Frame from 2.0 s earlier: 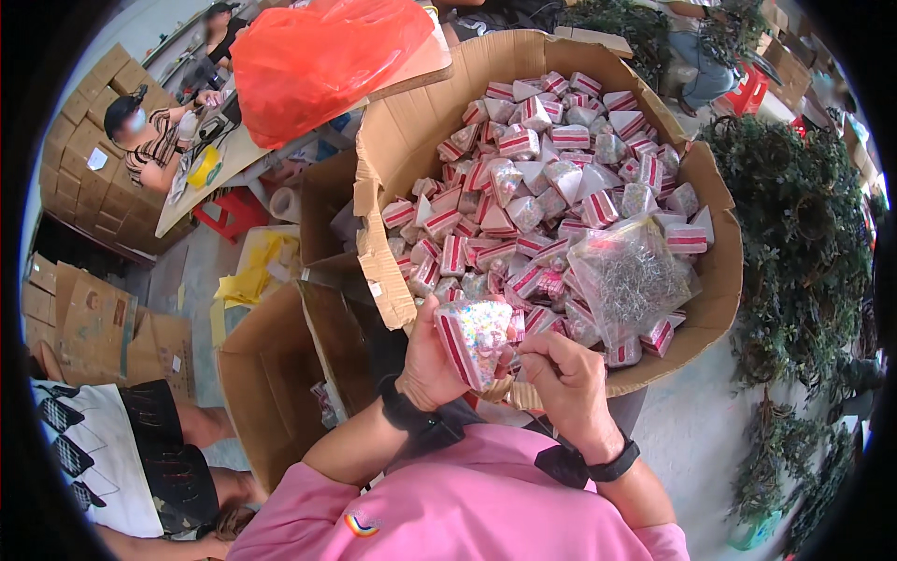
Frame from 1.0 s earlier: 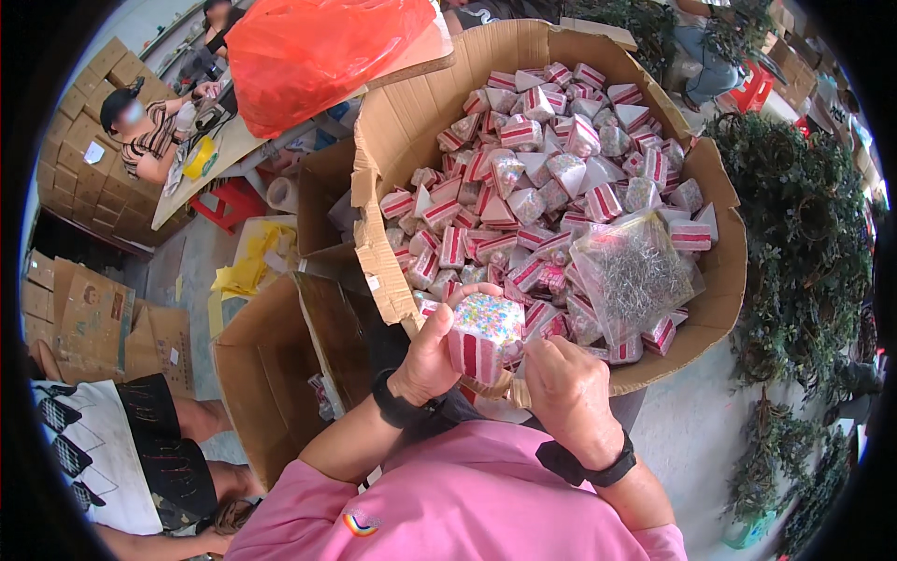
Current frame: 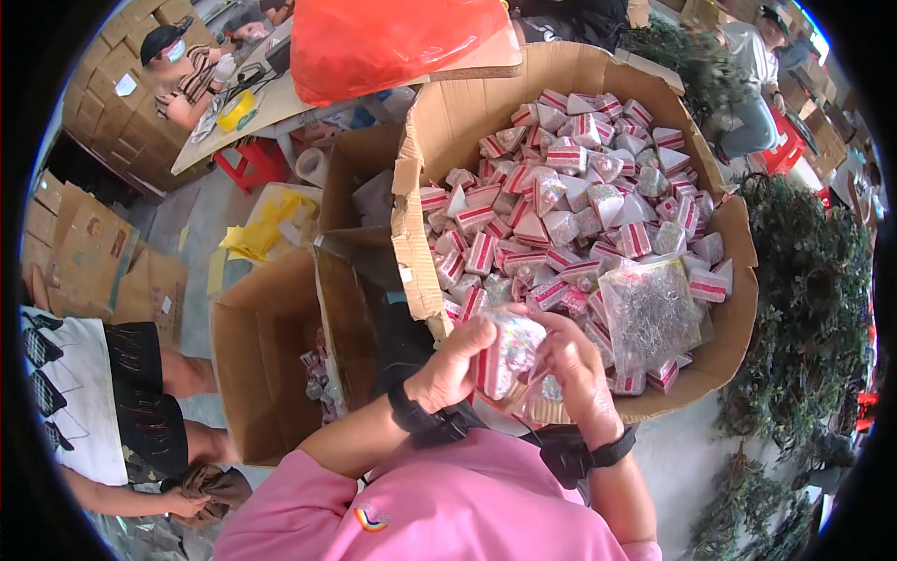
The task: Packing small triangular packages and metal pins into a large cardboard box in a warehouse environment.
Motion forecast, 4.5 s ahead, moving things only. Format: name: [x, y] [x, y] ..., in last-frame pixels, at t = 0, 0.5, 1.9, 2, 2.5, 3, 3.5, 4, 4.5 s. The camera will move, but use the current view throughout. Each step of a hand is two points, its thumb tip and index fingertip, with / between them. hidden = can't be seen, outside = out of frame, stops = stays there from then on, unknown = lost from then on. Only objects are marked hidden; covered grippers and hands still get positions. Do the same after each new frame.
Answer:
wrapped cake-slice ornament: [509, 355] [246, 332] hidden hidden hidden hidden hidden hidden hidden
pink hang tag: hidden hidden hidden hidden hidden hidden [524, 268] [542, 355] [572, 336]
left hand: [479, 318]/[517, 307] [230, 313]/[237, 300] [504, 298]/[509, 296] [488, 286]/[491, 285] [455, 302]/[452, 299] [435, 326]/[431, 323] [506, 284]/[496, 284] [564, 321]/[554, 327] [572, 333]/[572, 336]
right hand: [561, 339]/[544, 317] [637, 312]/[636, 306] [664, 329]/[669, 324] [662, 331]/[667, 327] [663, 334]/[664, 334] [661, 335]/[662, 333] [642, 338]/[646, 340] [603, 346]/[604, 350] [589, 340]/[592, 343]

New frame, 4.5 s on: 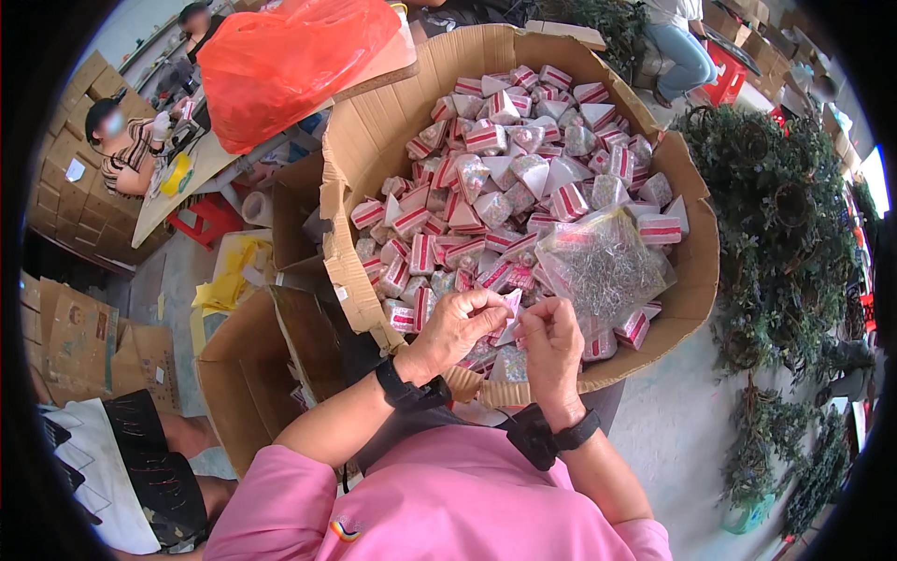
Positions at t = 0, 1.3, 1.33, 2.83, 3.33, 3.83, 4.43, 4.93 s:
wrapped cake-slice ornament: [509, 365] [509, 365] [509, 365] [509, 365] [510, 371] [500, 310] [481, 345] [480, 352]
pink hang tag: [507, 314] [495, 394] [505, 397] hidden hidden [563, 377] [538, 383] [546, 386]
left hand: [505, 311]/[509, 314] [480, 350]/[493, 319] [480, 354]/[499, 313] [504, 335]/[508, 337] [501, 363]/[515, 351] [475, 330]/[484, 292] [439, 300]/[476, 299] [469, 365]/[496, 320]
right hand: [528, 314]/[531, 317] [490, 336]/[489, 350] [486, 341]/[486, 356] [569, 312]/[564, 306] [595, 321]/[593, 315] [555, 321]/[548, 322] [530, 332]/[525, 334] [531, 341]/[525, 340]

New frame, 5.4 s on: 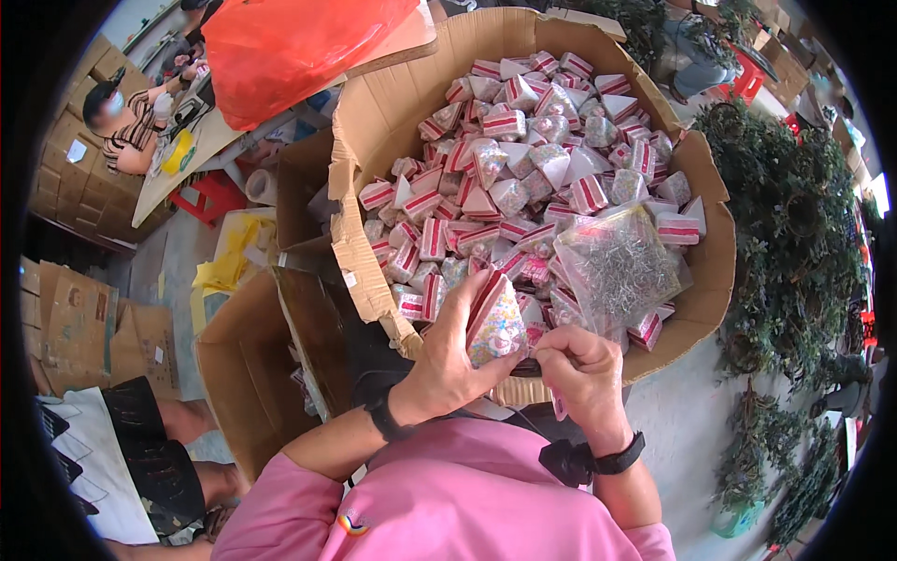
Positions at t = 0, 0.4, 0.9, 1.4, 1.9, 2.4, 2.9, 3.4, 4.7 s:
wrapped cake-slice ornament: [496, 321] [496, 320] [501, 314] [501, 317] [245, 310] hidden hidden hidden hidden
pink hang tag: [559, 405] hidden hidden hidden [274, 292] hidden hidden hidden hidden
left hand: [514, 359]/[483, 274] [508, 355]/[481, 271] [502, 349]/[488, 272] [505, 358]/[490, 278] [260, 318]/[229, 295] [282, 335]/[268, 317] [434, 332]/[434, 295] [473, 353]/[478, 314] [505, 350]/[510, 321]
right hand: [542, 353]/[537, 352] [530, 359]/[525, 358] [528, 360]/[531, 358] [510, 356]/[521, 341] [647, 271]/[650, 260] [655, 252]/[659, 246] [671, 245]/[670, 246] [663, 257]/[663, 254] [633, 266]/[636, 271]

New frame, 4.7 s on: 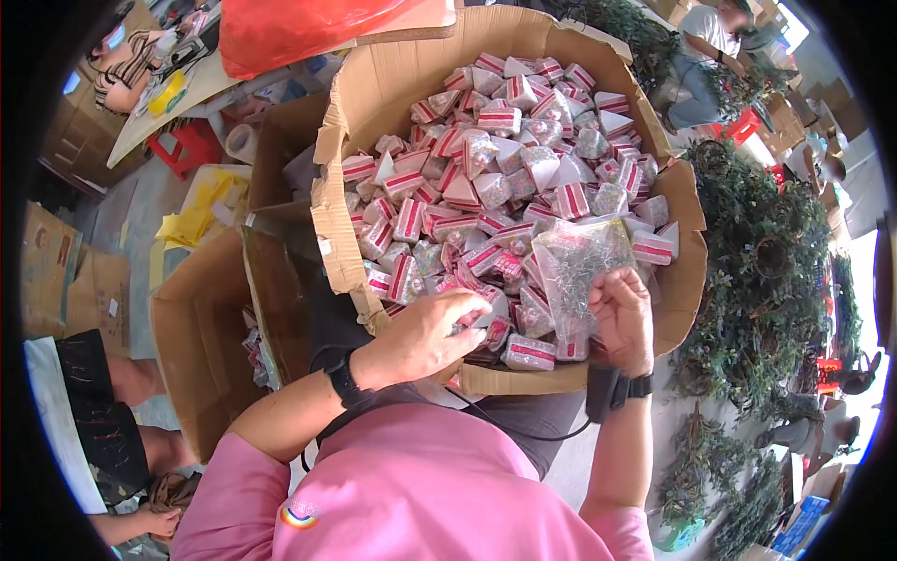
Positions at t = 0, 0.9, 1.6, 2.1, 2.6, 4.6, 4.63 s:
pink hang tag: hidden hidden [482, 269] [505, 299] hidden [494, 343] [499, 338]
left hand: [479, 338]/[487, 310] [475, 314]/[470, 297] [475, 264]/[476, 260] [491, 299]/[490, 296] [493, 328]/[489, 322] [504, 314]/[500, 308] [501, 315]/[500, 307]
right hand: [610, 275]/[613, 280] [590, 311]/[585, 319] [565, 316]/[564, 319] [500, 329]/[502, 328] [500, 321]/[502, 328] [516, 317]/[516, 323] [518, 315]/[518, 322]

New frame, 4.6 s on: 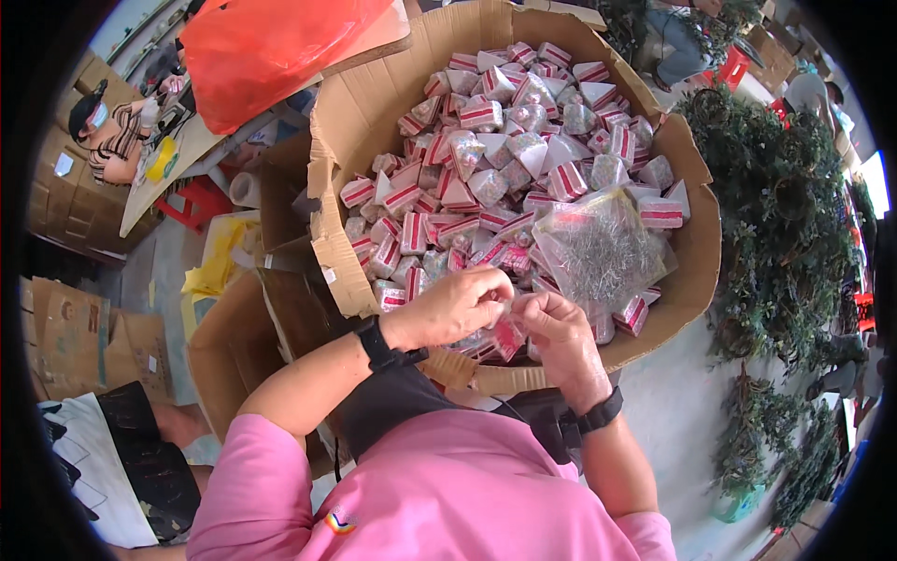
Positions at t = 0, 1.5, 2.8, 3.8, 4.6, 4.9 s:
wrapped cake-slice ornament: hidden hidden [465, 230] [462, 275] [475, 287] [472, 287]
pink hang tag: [506, 335] [513, 401] hidden hidden hidden hidden
left hand: [503, 312]/[503, 304] [480, 351]/[466, 359] [461, 241]/[464, 218] [444, 262]/[448, 252] [472, 299]/[449, 267] [483, 307]/[445, 268]
right hand: [522, 309]/[523, 316] [475, 352]/[476, 346] [550, 321]/[548, 315] [515, 322]/[515, 308] [513, 332]/[509, 322] [514, 333]/[511, 322]

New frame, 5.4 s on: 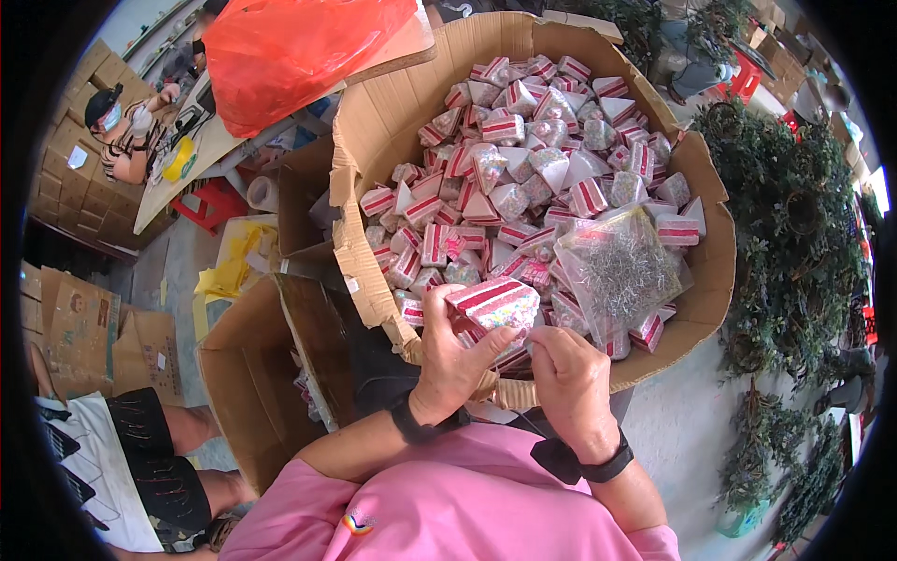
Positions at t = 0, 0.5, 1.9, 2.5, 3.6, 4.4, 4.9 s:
pink hang tag: hidden hidden [446, 246] [446, 246] [452, 249] [458, 228] [520, 317]
left hand: [513, 332]/[467, 290] [524, 343]/[477, 296] [377, 301]/[378, 281] [435, 309]/[437, 297] [442, 227]/[439, 225] [453, 228]/[448, 231] [509, 315]/[499, 317]
right hand: [542, 348]/[538, 340] [535, 347]/[540, 339] [633, 267]/[636, 264] [653, 253]/[650, 251] [650, 258]/[654, 258] [629, 275]/[633, 276] [573, 310]/[574, 313]

